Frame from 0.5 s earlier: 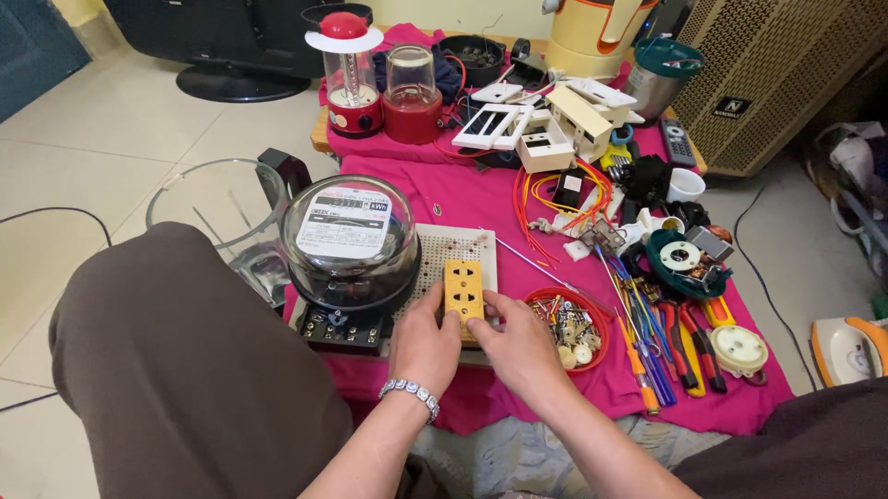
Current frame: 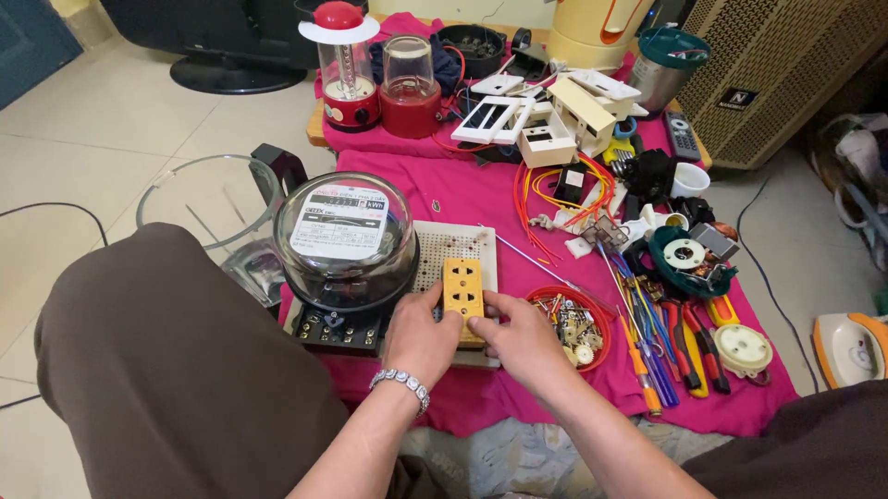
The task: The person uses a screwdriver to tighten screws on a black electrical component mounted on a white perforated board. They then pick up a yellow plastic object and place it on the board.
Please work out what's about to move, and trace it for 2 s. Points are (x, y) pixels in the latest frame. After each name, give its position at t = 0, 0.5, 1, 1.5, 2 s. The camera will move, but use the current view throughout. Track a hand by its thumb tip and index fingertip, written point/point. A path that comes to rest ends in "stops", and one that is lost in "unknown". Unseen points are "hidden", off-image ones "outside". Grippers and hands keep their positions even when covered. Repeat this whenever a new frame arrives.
right hand: (472, 326)/(485, 300) (474, 318)/(485, 299) (480, 320)/(486, 299) (478, 319)/(487, 300) (547, 290)/(551, 278)

